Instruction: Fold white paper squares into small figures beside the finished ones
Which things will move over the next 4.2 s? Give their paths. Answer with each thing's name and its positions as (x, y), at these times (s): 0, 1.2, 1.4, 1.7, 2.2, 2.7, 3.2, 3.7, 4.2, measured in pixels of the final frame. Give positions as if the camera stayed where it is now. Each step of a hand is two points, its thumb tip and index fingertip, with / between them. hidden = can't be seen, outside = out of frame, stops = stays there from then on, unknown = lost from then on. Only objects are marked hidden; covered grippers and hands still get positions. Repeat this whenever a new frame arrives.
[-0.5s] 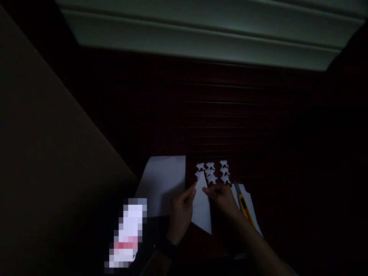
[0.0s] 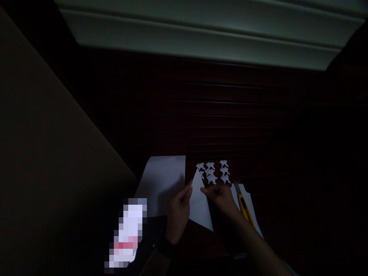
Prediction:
white paper square: (199, 202) (200, 199) (200, 199) (199, 199) (199, 197) (199, 197) (195, 218) (194, 217) (192, 211)
left hand: (193, 190)/(193, 182) (194, 191)/(194, 178) (193, 191)/(193, 178) (193, 190)/(195, 180) (197, 193)/(192, 179) (196, 195)/(189, 179) (192, 191)/(192, 187) (191, 193)/(191, 194) (190, 195)/(193, 196)
right hand: (206, 189)/(205, 195) (207, 188)/(208, 195) (206, 189)/(208, 197) (206, 190)/(208, 197) (206, 190)/(209, 198) (206, 191)/(208, 197) (203, 207)/(206, 212) (205, 209)/(209, 214) (208, 207)/(209, 211)

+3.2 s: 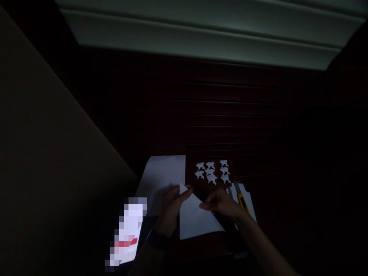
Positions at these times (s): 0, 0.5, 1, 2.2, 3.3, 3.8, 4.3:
white paper square: (195, 217) (194, 216) (192, 210) (189, 209) (188, 204) (188, 204) (174, 197)
left hand: (192, 191)/(192, 187) (191, 192)/(191, 193) (190, 194)/(193, 195) (189, 195)/(188, 196) (188, 194)/(188, 197) (188, 192)/(186, 196) (172, 186)/(168, 190)
right hand: (203, 206)/(206, 211) (205, 208)/(208, 213) (207, 206)/(209, 210) (205, 209)/(209, 212) (208, 210)/(211, 214) (207, 210)/(211, 213) (216, 201)/(219, 208)

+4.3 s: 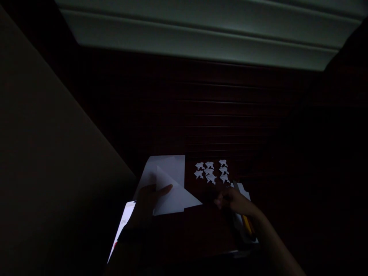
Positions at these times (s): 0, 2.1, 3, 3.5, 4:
white paper square: (173, 196) (188, 203) (210, 222) (216, 225) (208, 230)
left hand: (171, 185)/(168, 190) (185, 189)/(185, 190) (192, 211)/(193, 214) (182, 207)/(184, 210) (206, 225)/(198, 230)
right hand: (216, 201)/(219, 208) (212, 189)/(210, 191) (214, 213)/(217, 214) (220, 214)/(221, 215) (210, 219)/(208, 220)

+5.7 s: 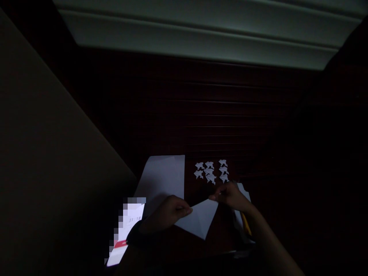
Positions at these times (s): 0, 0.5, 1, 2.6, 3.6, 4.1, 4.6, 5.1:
white paper square: (200, 218) (213, 199) (212, 192) (199, 198) (201, 201) (196, 185) (200, 196) (202, 206)
left hand: (193, 211)/(190, 220) (187, 204)/(191, 208) (182, 189)/(183, 190) (188, 189)/(194, 187) (179, 192)/(180, 188) (189, 191)/(194, 187) (192, 199)/(197, 192) (188, 197)/(192, 190)
right hand: (212, 199)/(214, 202) (228, 175)/(228, 179) (223, 177)/(223, 184) (208, 192)/(204, 189) (218, 193)/(215, 190) (213, 185)/(211, 181) (212, 197)/(207, 188) (213, 199)/(207, 195)

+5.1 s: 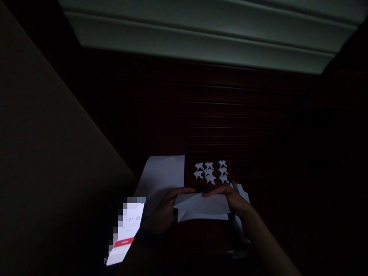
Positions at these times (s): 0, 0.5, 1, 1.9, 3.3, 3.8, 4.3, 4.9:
white paper square: (202, 205) (200, 192) (199, 208) (201, 215) (200, 215) (196, 218) (196, 219) (197, 211)
left hand: (188, 197)/(192, 190) (182, 185)/(184, 187) (189, 189)/(186, 186) (195, 193)/(193, 189) (196, 193)/(195, 187) (197, 195)/(196, 189) (201, 198)/(201, 193) (197, 193)/(200, 190)
right hand: (212, 199)/(207, 195) (211, 192)/(207, 186) (204, 197)/(203, 180) (202, 191)/(199, 186) (204, 191)/(204, 194) (206, 204)/(207, 206) (207, 218)/(205, 217) (208, 205)/(208, 210)

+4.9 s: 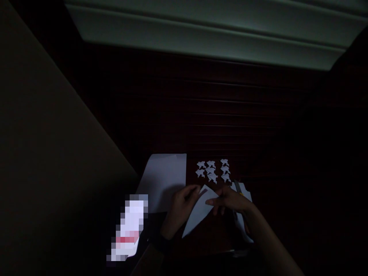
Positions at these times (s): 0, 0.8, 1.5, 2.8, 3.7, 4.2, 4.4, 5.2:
white paper square: (200, 209) (205, 220) (198, 223) (207, 205) (210, 212) stops
left hand: (199, 192)/(202, 189) (199, 212)/(202, 208) (196, 215)/(198, 211) (203, 194)/(203, 188) (198, 190)/(199, 187) (199, 191)/(198, 185) (199, 190)/(199, 186) (200, 191)/(201, 188)
right hand: (211, 204)/(210, 209) (226, 211)/(211, 215) (219, 222)/(207, 222) (211, 182)/(209, 184) (208, 186)/(206, 186) stops

